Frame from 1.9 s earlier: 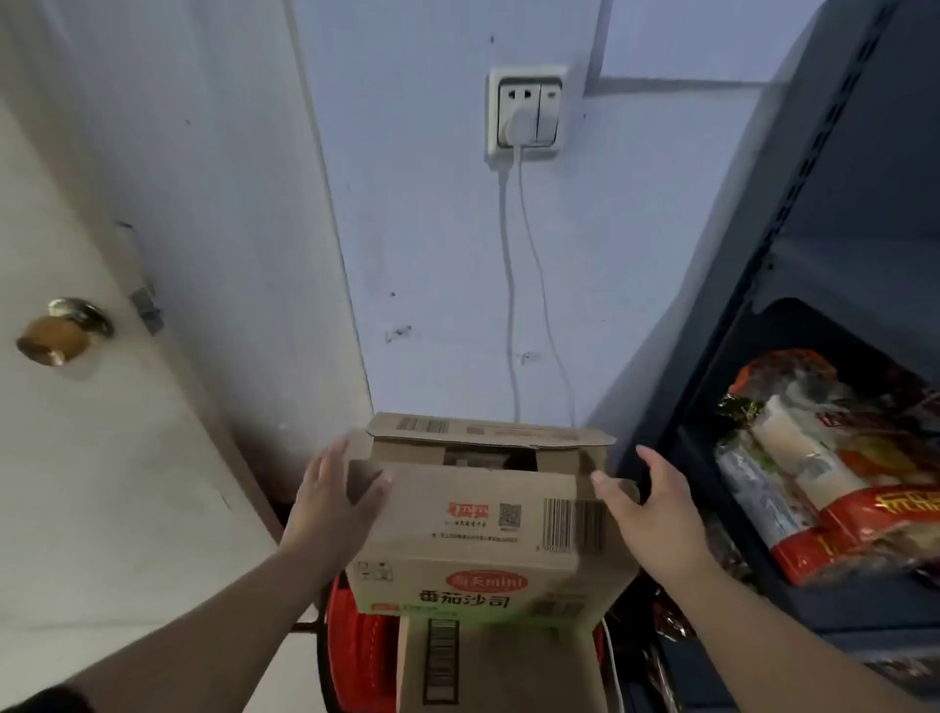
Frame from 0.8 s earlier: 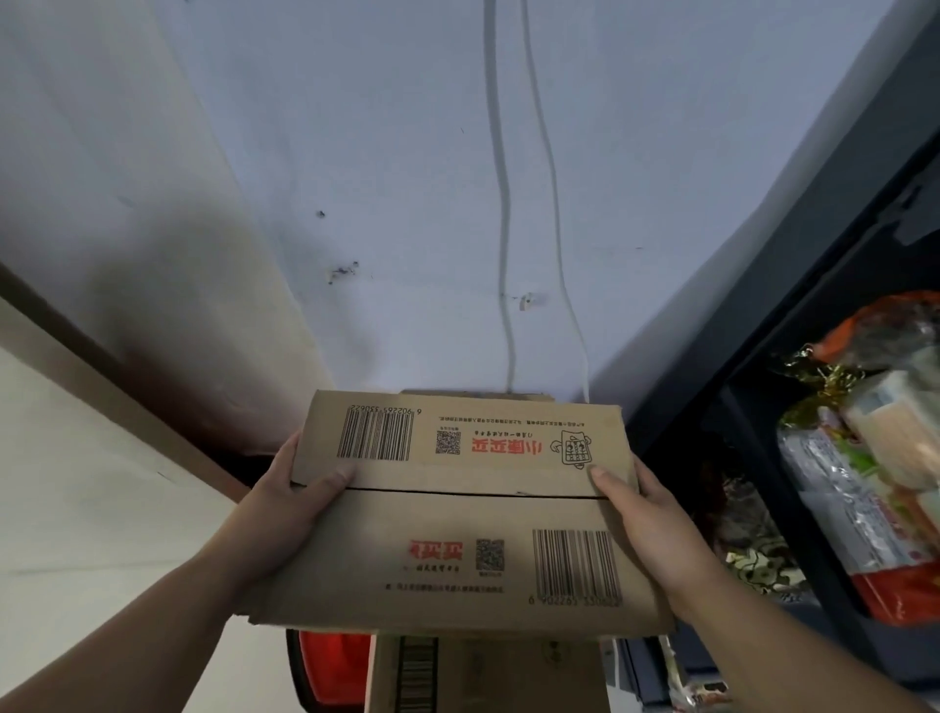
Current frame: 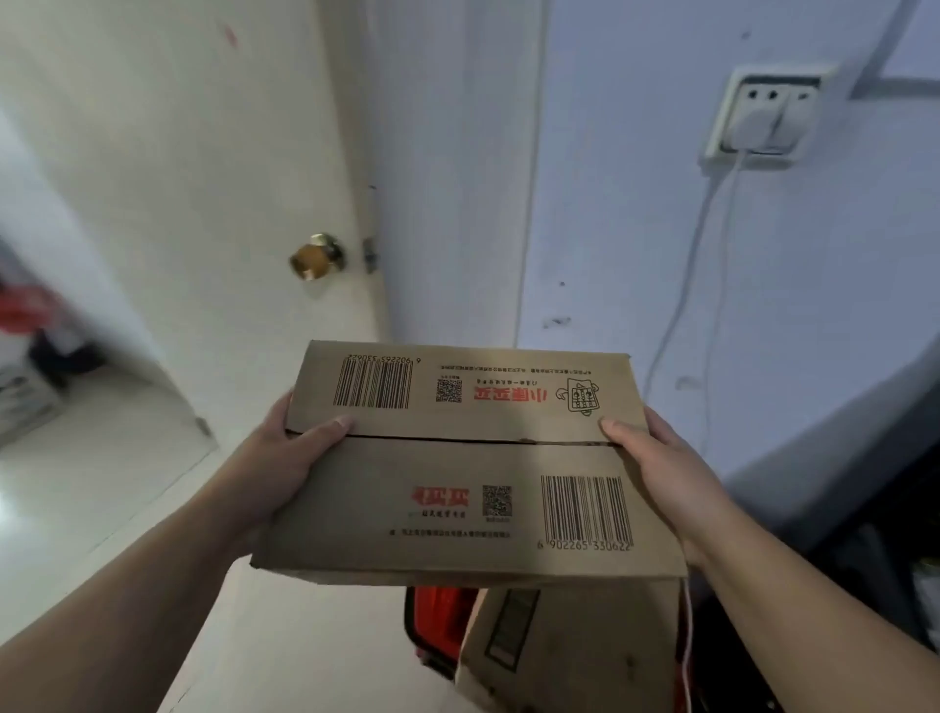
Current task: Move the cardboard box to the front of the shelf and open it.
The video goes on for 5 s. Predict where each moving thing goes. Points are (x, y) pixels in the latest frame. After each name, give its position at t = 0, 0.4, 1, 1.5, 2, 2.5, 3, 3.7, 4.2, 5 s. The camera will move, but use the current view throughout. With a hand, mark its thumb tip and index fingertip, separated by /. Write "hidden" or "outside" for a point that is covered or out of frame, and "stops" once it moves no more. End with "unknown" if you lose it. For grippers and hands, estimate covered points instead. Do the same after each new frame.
brown cardboard box: (470, 463) outside hidden hidden hidden hidden hidden hidden hidden hidden
left hand: (349, 414)/(340, 395) outside unknown
right hand: (608, 421)/(598, 401) (336, 554)/(320, 533) unknown

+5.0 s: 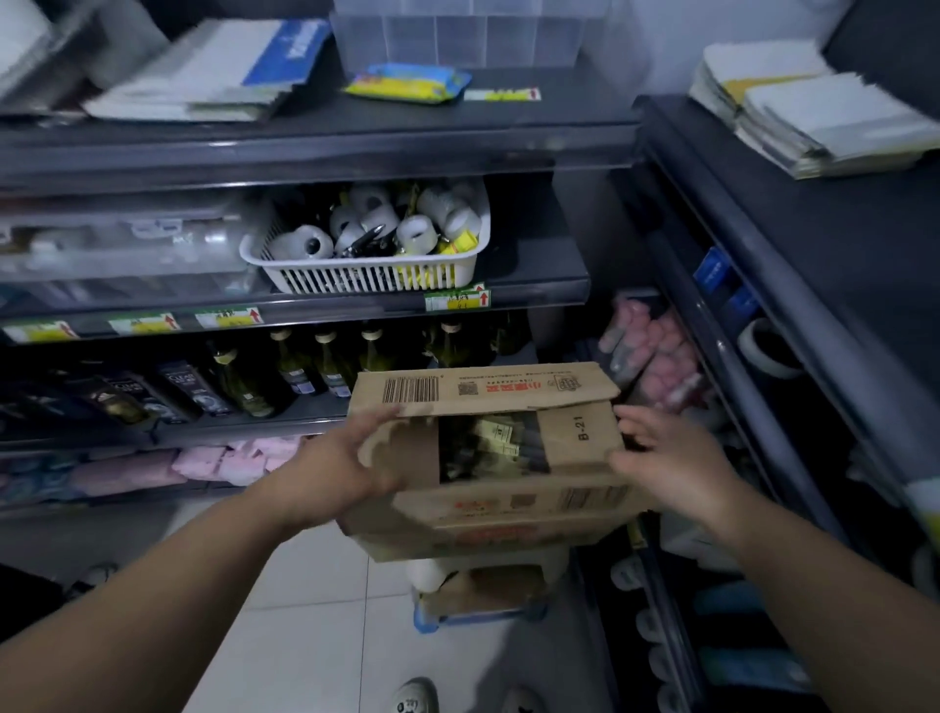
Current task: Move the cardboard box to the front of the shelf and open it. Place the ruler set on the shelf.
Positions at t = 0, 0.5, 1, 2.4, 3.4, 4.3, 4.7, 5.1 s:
brown cardboard box: (492, 463) (491, 496) (500, 498) (500, 483) (474, 465) stops
bundle of clear rulers with yellow labels: (496, 441) (496, 441) (496, 441) (496, 441) (496, 441) (503, 428) (477, 395) (499, 420)
left hand: (403, 471)/(407, 400) (453, 561)/(457, 466) (395, 414)/(415, 398) (405, 433)/(407, 434) (444, 473)/(430, 406) (465, 417)/(461, 411) (442, 413)/(441, 417) (456, 442)/(474, 427)
right hand: (602, 457)/(598, 410) (550, 520)/(571, 454) (592, 401)/(575, 371) (581, 411)/(566, 388) (527, 479)/(536, 410) (561, 429)/(545, 413) (552, 406)/(586, 379) (530, 395)/(522, 395)

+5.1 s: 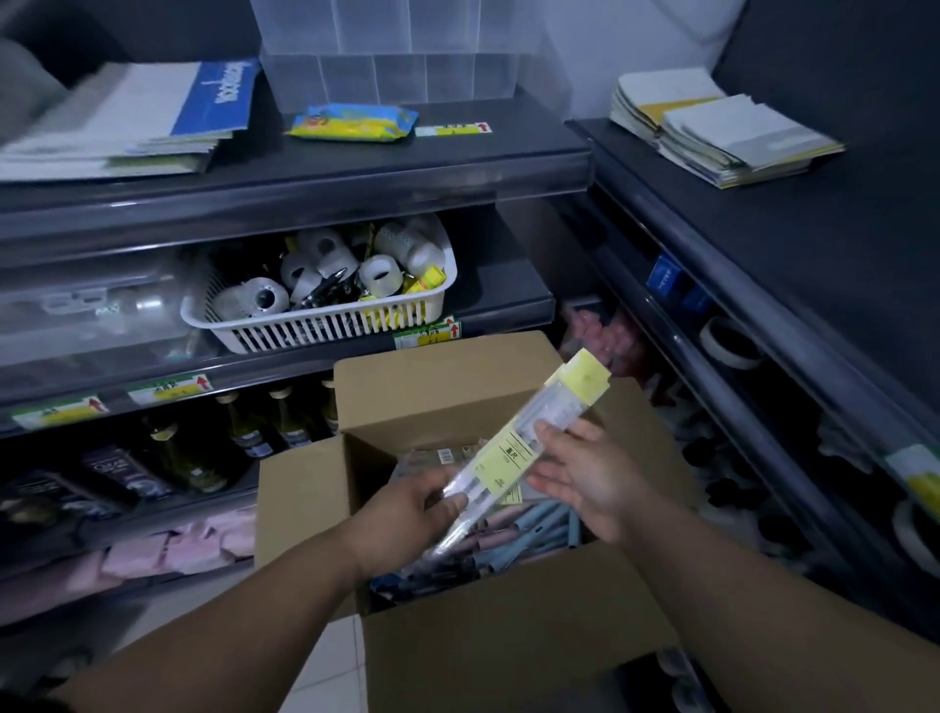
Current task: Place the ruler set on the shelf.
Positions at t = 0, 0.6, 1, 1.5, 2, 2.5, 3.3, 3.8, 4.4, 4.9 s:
bundle of clear rulers with yellow labels: (507, 459) (557, 489) (555, 489) (567, 475) (776, 423) outside outside outside outside outside
left hand: (467, 491)/(480, 470) (476, 503)/(471, 450) (493, 512)/(488, 476) (498, 475)/(502, 457) (698, 422)/(717, 408) outside outside outside outside outside
right hand: (535, 428)/(524, 429) (589, 459)/(581, 462) (584, 459)/(577, 463) (607, 458)/(597, 461) (823, 406)/(813, 409) outside outside outside outside outside

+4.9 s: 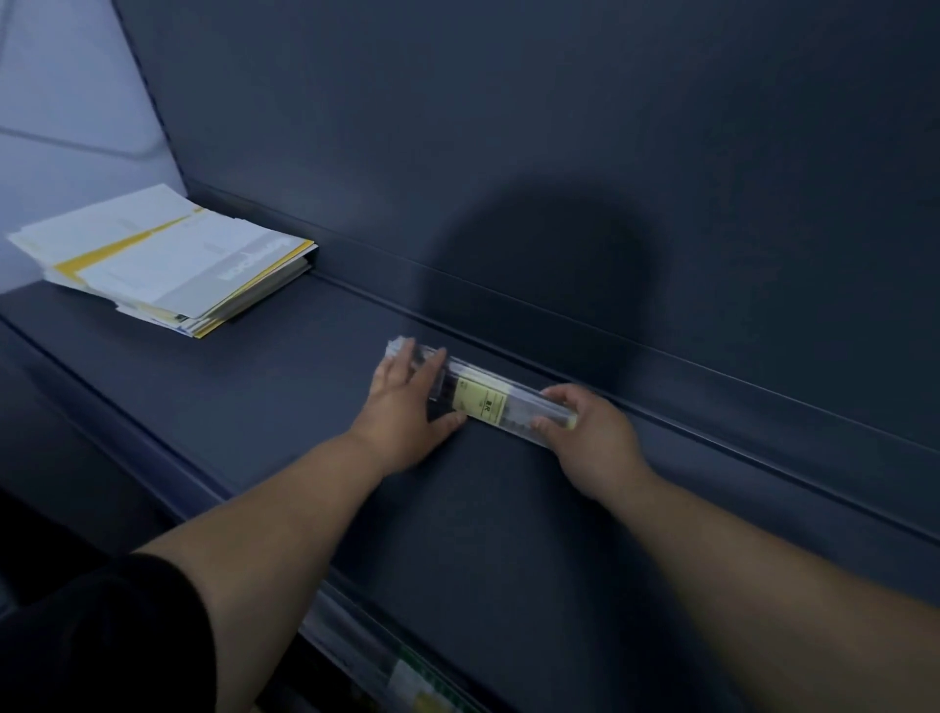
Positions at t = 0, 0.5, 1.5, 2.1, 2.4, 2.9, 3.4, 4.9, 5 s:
bundle of clear rulers with yellow labels: outside outside outside outside outside outside outside (470, 394) (463, 393)
left hand: (464, 410)/(441, 345) (472, 413)/(435, 359) outside outside outside outside outside (457, 406)/(382, 367) (440, 390)/(379, 367)
right hand: (534, 416)/(539, 393) (507, 446)/(509, 397) outside outside outside outside outside (587, 448)/(558, 417) (572, 460)/(528, 417)

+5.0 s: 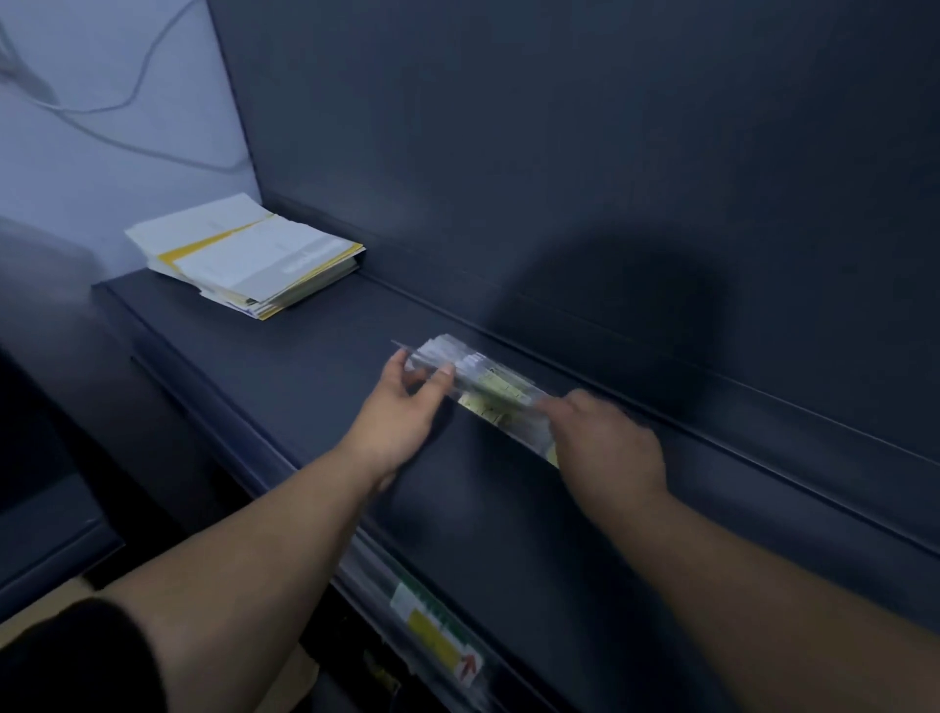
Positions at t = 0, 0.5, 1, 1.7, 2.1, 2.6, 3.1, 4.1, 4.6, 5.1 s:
bundle of clear rulers with yellow labels: (482, 382) (483, 438) (470, 453) (463, 463) (464, 460) (469, 467) (459, 490) (476, 446) (465, 420) (459, 409)
left hand: (454, 364)/(406, 347) (469, 450)/(433, 377) (454, 460)/(410, 416) (424, 473)/(426, 413) (434, 472)/(442, 389) (440, 477)/(455, 399) (437, 502)/(445, 447) (446, 417)/(417, 364) (482, 422)/(446, 368) (417, 442)/(385, 397)
right hand: (566, 437)/(530, 397) (506, 481)/(524, 420) (508, 466)/(510, 433) (496, 488)/(511, 435) (468, 505)/(480, 472) (468, 521)/(505, 486) (491, 536)/(505, 507) (524, 467)/(513, 436) (508, 472)/(507, 421) (476, 480)/(479, 428)

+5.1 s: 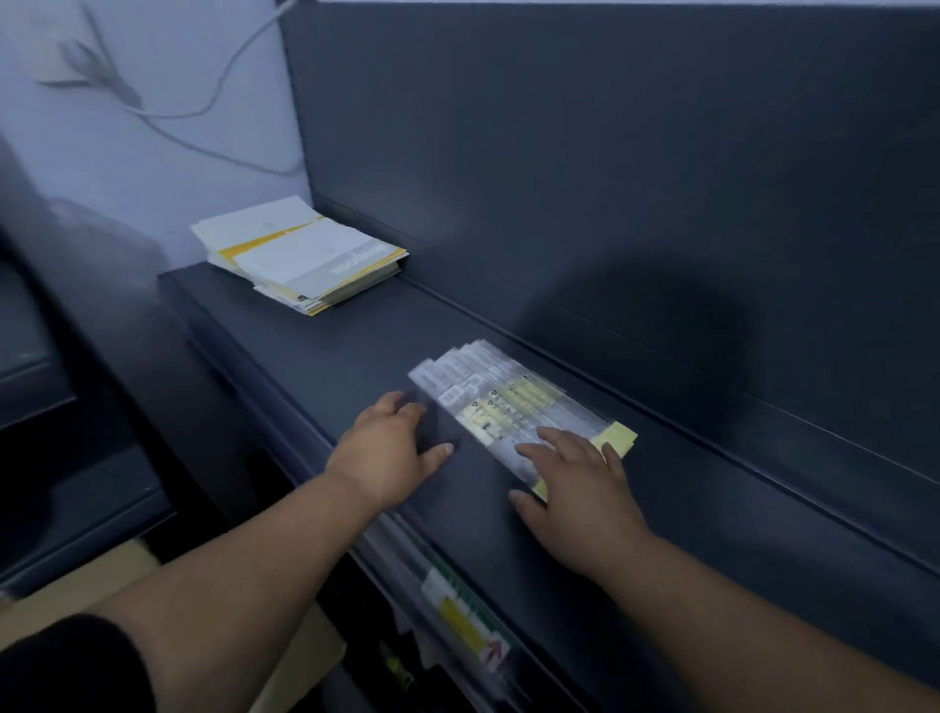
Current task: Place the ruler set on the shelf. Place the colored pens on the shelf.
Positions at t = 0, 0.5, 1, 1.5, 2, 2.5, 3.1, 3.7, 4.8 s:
bunch of green pens: hidden outside outside outside outside outside outside (18, 706) hidden
left hand: (454, 440)/(425, 396) outside outside outside outside outside outside outside unknown
right hand: (509, 480)/(513, 432) (224, 695)/(228, 603) outside outside outside outside outside outside unknown

